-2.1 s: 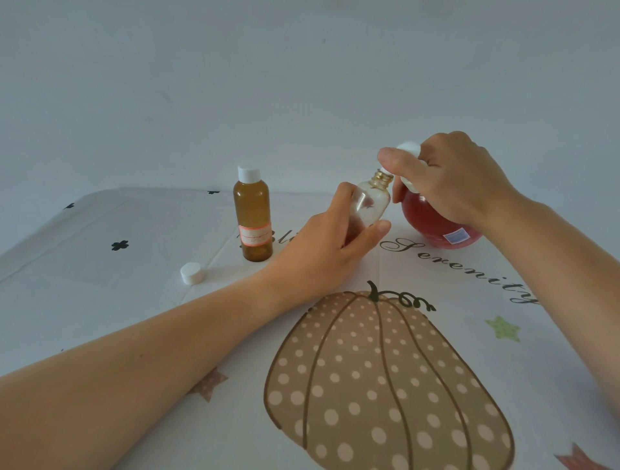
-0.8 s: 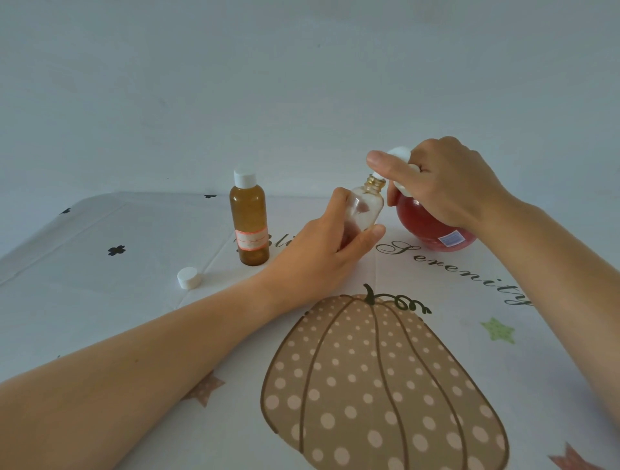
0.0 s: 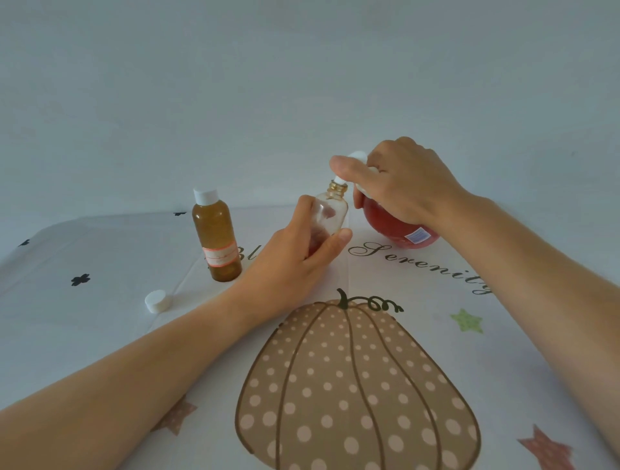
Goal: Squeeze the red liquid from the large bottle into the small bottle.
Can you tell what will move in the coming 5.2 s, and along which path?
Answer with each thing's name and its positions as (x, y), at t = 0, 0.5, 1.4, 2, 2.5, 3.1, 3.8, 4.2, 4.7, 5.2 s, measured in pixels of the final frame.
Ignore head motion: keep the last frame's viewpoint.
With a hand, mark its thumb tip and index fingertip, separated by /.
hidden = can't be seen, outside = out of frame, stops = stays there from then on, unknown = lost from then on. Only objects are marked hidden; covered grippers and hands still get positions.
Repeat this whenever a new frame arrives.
small clear bottle: (324, 224) (326, 226) (325, 225) (323, 220) (323, 230) (318, 232) (317, 238) stops
left hand: (350, 227)/(337, 221) (352, 230)/(334, 226) (349, 227)/(333, 214) (343, 219)/(333, 194) (322, 205)/(340, 217) (304, 199)/(335, 229) (303, 192)/(340, 230) (307, 191)/(337, 236) (309, 197)/(338, 235) (323, 203)/(340, 232)
right hand: (334, 157)/(361, 206) (344, 160)/(364, 205) (346, 161)/(364, 205) (333, 151)/(368, 203) (348, 160)/(364, 206) (328, 156)/(370, 199) (335, 163)/(374, 200) (338, 166)/(377, 195) (336, 161)/(379, 193) (344, 162)/(380, 193)

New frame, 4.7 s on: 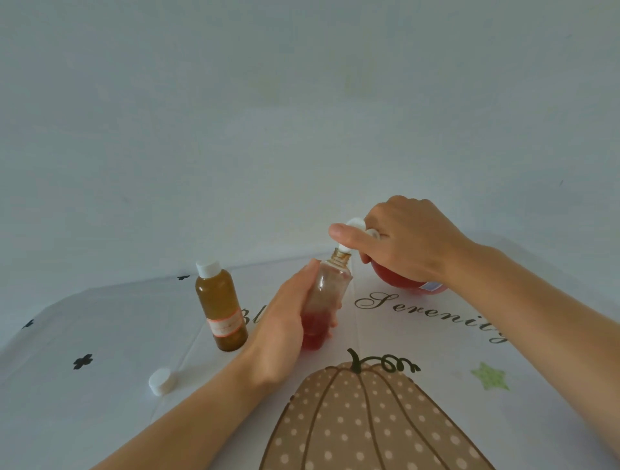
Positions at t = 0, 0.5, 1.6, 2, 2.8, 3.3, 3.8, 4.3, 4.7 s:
small clear bottle: (325, 299) (326, 299) (328, 296) (328, 294) (330, 290) (320, 286) (314, 285) (312, 285) (319, 290)
large red pump bottle: (404, 259) (404, 259) (407, 263) (406, 263) (410, 262) (407, 263) (399, 264) (398, 260) (416, 271)
left hand: (309, 259)/(343, 290) (324, 265)/(344, 288) (323, 262)/(345, 284) (331, 262)/(348, 274) (333, 265)/(347, 266) (319, 257)/(337, 266) (312, 255)/(328, 261) (304, 254)/(327, 269) (314, 260)/(336, 269)
right hand: (333, 224)/(378, 244) (340, 222)/(379, 244) (329, 223)/(375, 259) (337, 222)/(376, 255) (352, 215)/(375, 265) (346, 217)/(335, 203) (347, 245)/(320, 211) (344, 241)/(315, 208) (360, 249)/(334, 220)

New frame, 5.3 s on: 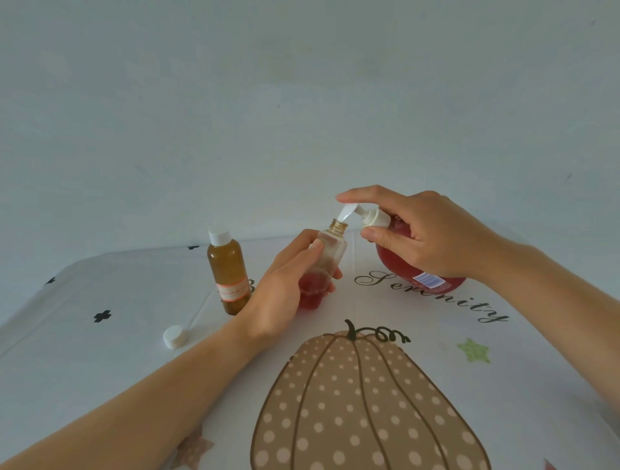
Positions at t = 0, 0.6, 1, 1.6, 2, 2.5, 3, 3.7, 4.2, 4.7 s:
right hand: (367, 228)/(342, 198) (365, 229)/(342, 197) (365, 227)/(349, 205) (369, 222)/(348, 191) (374, 216)/(352, 183) (370, 220)/(349, 192) (371, 221)/(349, 191) (369, 221)/(347, 194) (366, 226)/(348, 204) (365, 226)/(342, 197)

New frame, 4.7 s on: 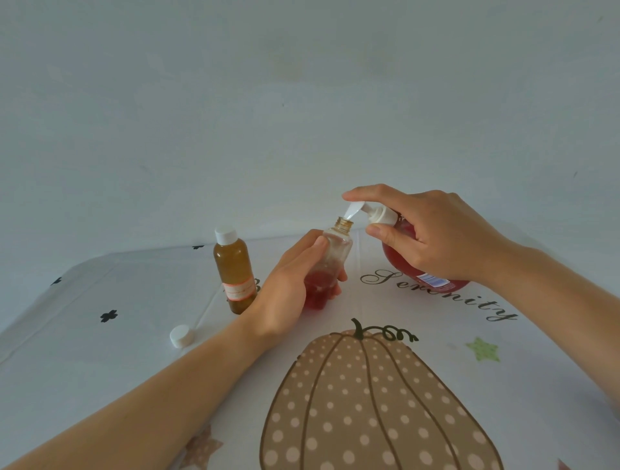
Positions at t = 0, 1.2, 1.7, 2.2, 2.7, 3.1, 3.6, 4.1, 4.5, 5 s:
right hand: (371, 225)/(348, 195) (371, 227)/(357, 208) (376, 220)/(358, 195) (378, 218)/(357, 187) (378, 218)/(362, 195) (377, 220)/(356, 189) (379, 216)/(359, 185) (377, 220)/(360, 196) stops

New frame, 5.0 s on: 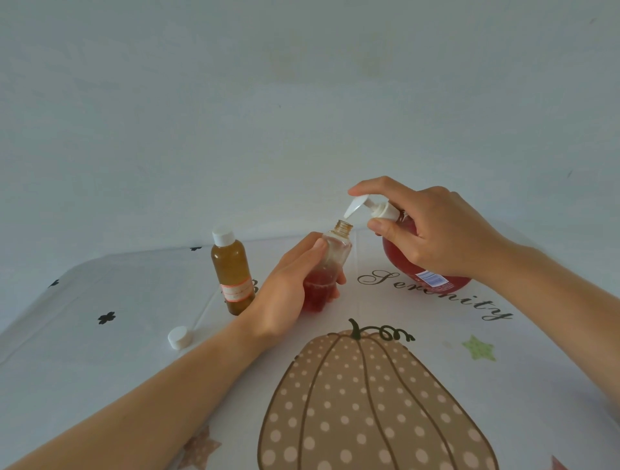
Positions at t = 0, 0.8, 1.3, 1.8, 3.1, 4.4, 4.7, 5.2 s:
right hand: (374, 219)/(355, 192) (369, 225)/(357, 205) (371, 223)/(353, 200) (371, 222)/(350, 196) (369, 224)/(346, 196) (366, 229)/(348, 210) (364, 228)/(333, 191) (364, 230)/(346, 211)

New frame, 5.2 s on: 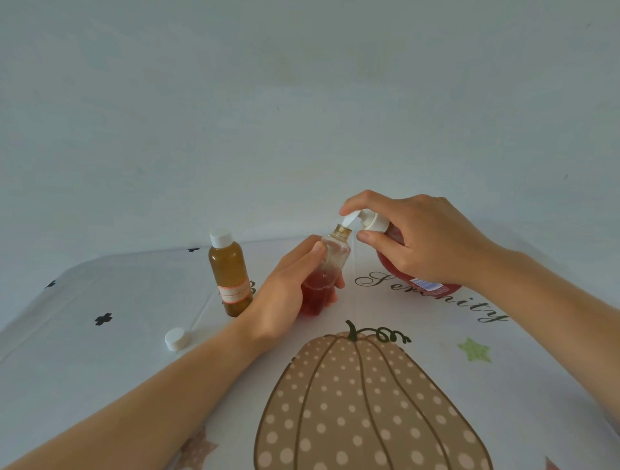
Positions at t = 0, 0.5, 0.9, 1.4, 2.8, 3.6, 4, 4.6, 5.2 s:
right hand: (362, 232)/(343, 213) (361, 230)/(336, 201) (361, 232)/(335, 203) (361, 231)/(344, 213) (360, 229)/(339, 202) (361, 231)/(344, 211) (361, 230)/(338, 197) (361, 228)/(331, 198) (361, 227)/(333, 205)

